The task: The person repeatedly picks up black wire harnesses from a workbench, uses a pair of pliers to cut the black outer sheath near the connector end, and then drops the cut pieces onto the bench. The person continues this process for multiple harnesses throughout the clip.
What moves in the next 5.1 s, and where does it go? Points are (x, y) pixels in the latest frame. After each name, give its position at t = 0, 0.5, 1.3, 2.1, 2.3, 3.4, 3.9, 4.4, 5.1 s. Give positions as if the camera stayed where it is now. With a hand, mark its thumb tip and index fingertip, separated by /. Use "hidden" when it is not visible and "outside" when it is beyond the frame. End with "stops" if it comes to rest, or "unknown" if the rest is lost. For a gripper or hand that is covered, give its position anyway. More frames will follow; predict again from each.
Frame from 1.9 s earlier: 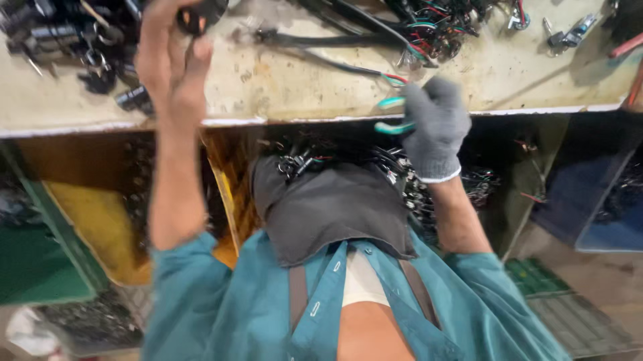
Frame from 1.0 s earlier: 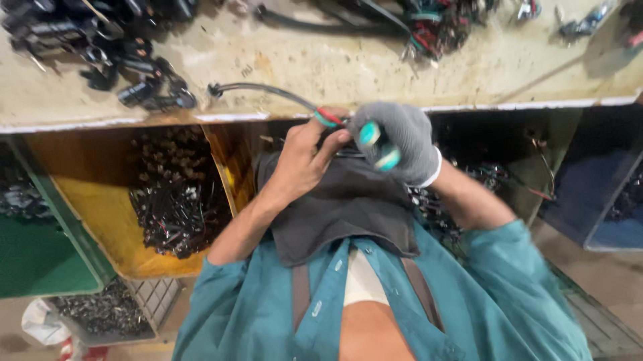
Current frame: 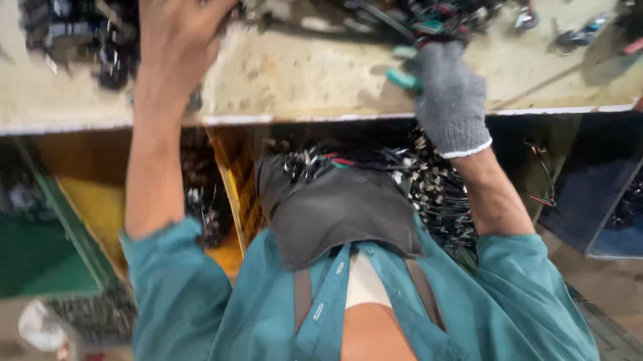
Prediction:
teal-handled pliers: (408, 68) (438, 84) (454, 90) (412, 122) (400, 115) (493, 182) hidden hidden (531, 89)
black wire harness: (380, 18) (391, 43) (339, 111) (322, 148) (322, 148) (322, 148) (322, 148) (322, 148) (294, 202)
black wire harness: hidden hidden hidden (341, 59) (350, 75) (330, 105) hidden hidden hidden
black ignition switch: hidden (358, 141) (377, 166) hidden hidden hidden hidden hidden hidden
black ignition switch: hidden hidden hidden hidden (263, 25) (371, 166) hidden hidden hidden
right hand: (410, 83)/(428, 61) (403, 107)/(413, 94) (428, 124)/(418, 133) (424, 109)/(429, 104) (405, 111)/(416, 104) (430, 167)/(434, 150) unknown

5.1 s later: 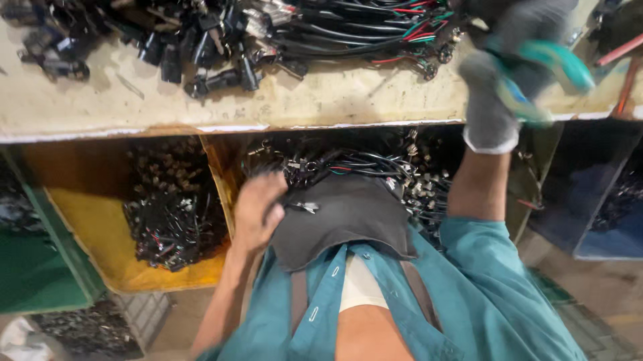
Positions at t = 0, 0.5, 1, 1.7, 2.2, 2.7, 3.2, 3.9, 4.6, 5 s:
teal-handled pliers: (532, 75) (452, 51) (442, 67) (428, 90) (507, 138) (523, 153) (402, 27) (380, 93) (389, 120) (473, 111)
black wire harness: hidden hidden hidden (345, 39) (297, 104) (324, 135) hidden hidden hidden hidden
black wire harness: hidden hidden hidden hidden hidden hidden hidden (320, 64) (298, 86) (307, 86)
black ignition switch: (219, 81) (219, 81) (219, 81) (322, 141) (338, 152) (358, 181) hidden hidden hidden hidden
black ignition switch: hidden hidden hidden (294, 67) (294, 67) (294, 67) (296, 70) (348, 136) (338, 135) (341, 139)
left hand: (287, 199)/(290, 184) (390, 205)/(382, 195) (259, 119)/(256, 101) (327, 145)/(337, 130) (348, 158)/(350, 140) (366, 193)/(381, 160) (288, 125)/(305, 96) (348, 143)/(357, 126) (339, 137)/(342, 120) (348, 151)/(350, 126)
right hand: (431, 48)/(471, 6) (407, 22)/(425, 16) unknown

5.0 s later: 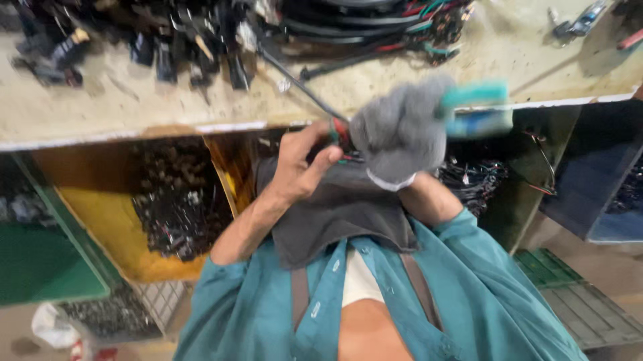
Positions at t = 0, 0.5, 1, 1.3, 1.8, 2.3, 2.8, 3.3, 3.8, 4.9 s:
teal-handled pliers: (470, 109) (339, 140) (389, 112) (374, 115) (376, 161) (375, 167) (479, 129) (407, 32) (374, 116) (490, 146)
black wire harness: hidden hidden (332, 51) (323, 54) (304, 71) (309, 66) (297, 61) hidden hidden hidden
black wire harness: hidden hidden hidden hidden hidden hidden hidden hidden (316, 59) (290, 105)
black ignition switch: hidden (202, 76) (203, 79) (335, 148) (332, 147) (335, 139) (333, 140) hidden hidden hidden
black ignition switch: hidden hidden hidden hidden hidden hidden hidden hidden (205, 47) (346, 158)
left hand: (344, 150)/(345, 124) (306, 155)/(302, 143) (223, 93)/(205, 74) (341, 154)/(344, 132) (341, 143)/(347, 128) (336, 143)/(346, 133) (332, 139)/(339, 128) (333, 165)/(345, 133) (235, 77)/(209, 52) (348, 166)/(348, 138)
right hand: (412, 128)/(411, 135) (344, 123)/(341, 108) (397, 108)/(400, 94) (393, 108)/(391, 94) (348, 167)/(347, 157) (350, 162)/(354, 135) (388, 145)/(402, 116) (431, 42)/(427, 21) (380, 117)/(376, 94) (387, 141)/(386, 136)

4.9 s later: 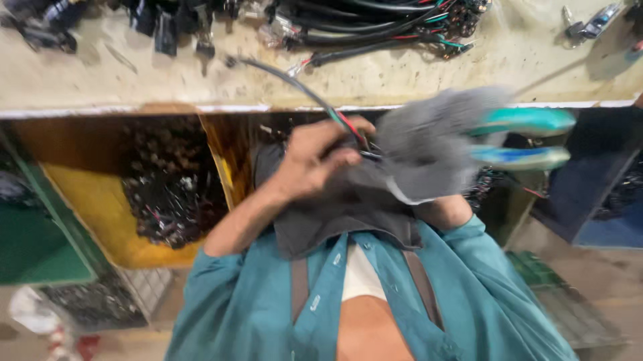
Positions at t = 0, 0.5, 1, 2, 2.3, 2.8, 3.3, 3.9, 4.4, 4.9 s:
teal-handled pliers: (507, 138) outside (361, 88) (416, 46) (415, 47) (419, 47) (432, 52) (387, 102) (390, 109) (463, 55)
black wire harness: hidden hidden (337, 17) (372, 16) (372, 15) (367, 8) (367, 14) (316, 34) (316, 39) (326, 71)
black ignition switch: hidden hidden hidden hidden hidden (334, 135) (327, 115) (334, 129) (334, 127) hidden
left hand: (353, 154)/(355, 124) (305, 138)/(314, 118) outside (404, 110)/(424, 88) (402, 105)/(418, 82) (329, 161)/(337, 139) (357, 137)/(356, 111) (347, 136)/(339, 103) (344, 139)/(336, 114) (335, 154)/(362, 117)
right hand: (398, 128)/(397, 123) outside (375, 91)/(377, 73) (390, 65)/(392, 35) (391, 65)/(394, 33) (391, 68)/(394, 36) (389, 79)/(396, 48) (350, 113)/(356, 108) (364, 115)/(370, 105) (407, 66)/(415, 40)

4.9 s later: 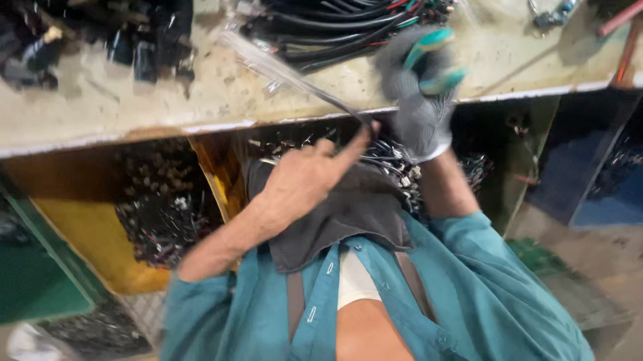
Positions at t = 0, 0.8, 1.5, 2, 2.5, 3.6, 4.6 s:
teal-handled pliers: (434, 62) (373, 87) (387, 72) (410, 116) (355, 134) (418, 52) (355, 170)
black wire harness: hidden (294, 70) (309, 49) (334, 94) (276, 74) hidden hidden
black wire harness: hidden hidden hidden hidden hidden (318, 52) (273, 67)
black ignition switch: hidden hidden (185, 47) (312, 132) (324, 142) hidden hidden
black ignition switch: hidden hidden hidden (194, 58) (194, 58) (196, 35) (322, 136)
left hand: (323, 165)/(346, 127) (195, 83)/(159, 50) (197, 62)/(162, 43) (327, 146)/(328, 116) (335, 148)/(332, 121) (224, 37)/(187, 12) (335, 135)/(340, 119)
right hand: (382, 77)/(387, 51) (383, 94)/(379, 73) (376, 81)/(380, 57) (370, 117)/(379, 105) (337, 129)/(336, 123) (408, 49)/(408, 26) (352, 148)/(348, 137)

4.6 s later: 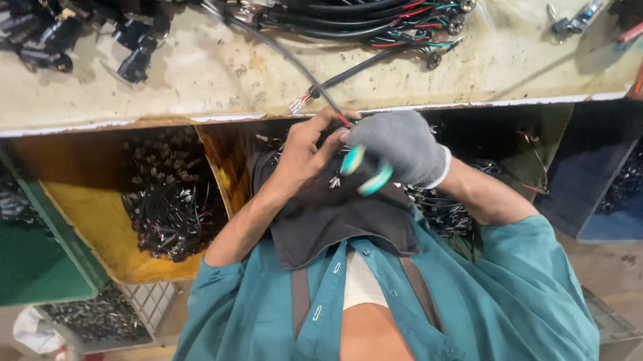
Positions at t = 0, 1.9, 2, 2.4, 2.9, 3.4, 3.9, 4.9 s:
teal-handled pliers: (366, 170) (384, 134) (371, 127) (356, 183) (478, 156) (426, 6) (378, 115) (386, 147)
black wire harness: (362, 66) (310, 85) (303, 85) (303, 62) (300, 75) hidden hidden hidden
black ignition switch: hidden hidden (225, 6) (335, 143) (344, 147) hidden hidden hidden
right hand: (364, 147)/(361, 136) (396, 123)/(391, 109) (386, 115)/(381, 102) (359, 150)/(358, 139) (371, 142)/(372, 132) (441, 7)/outside (381, 116)/(374, 93) (359, 130)/(362, 124)

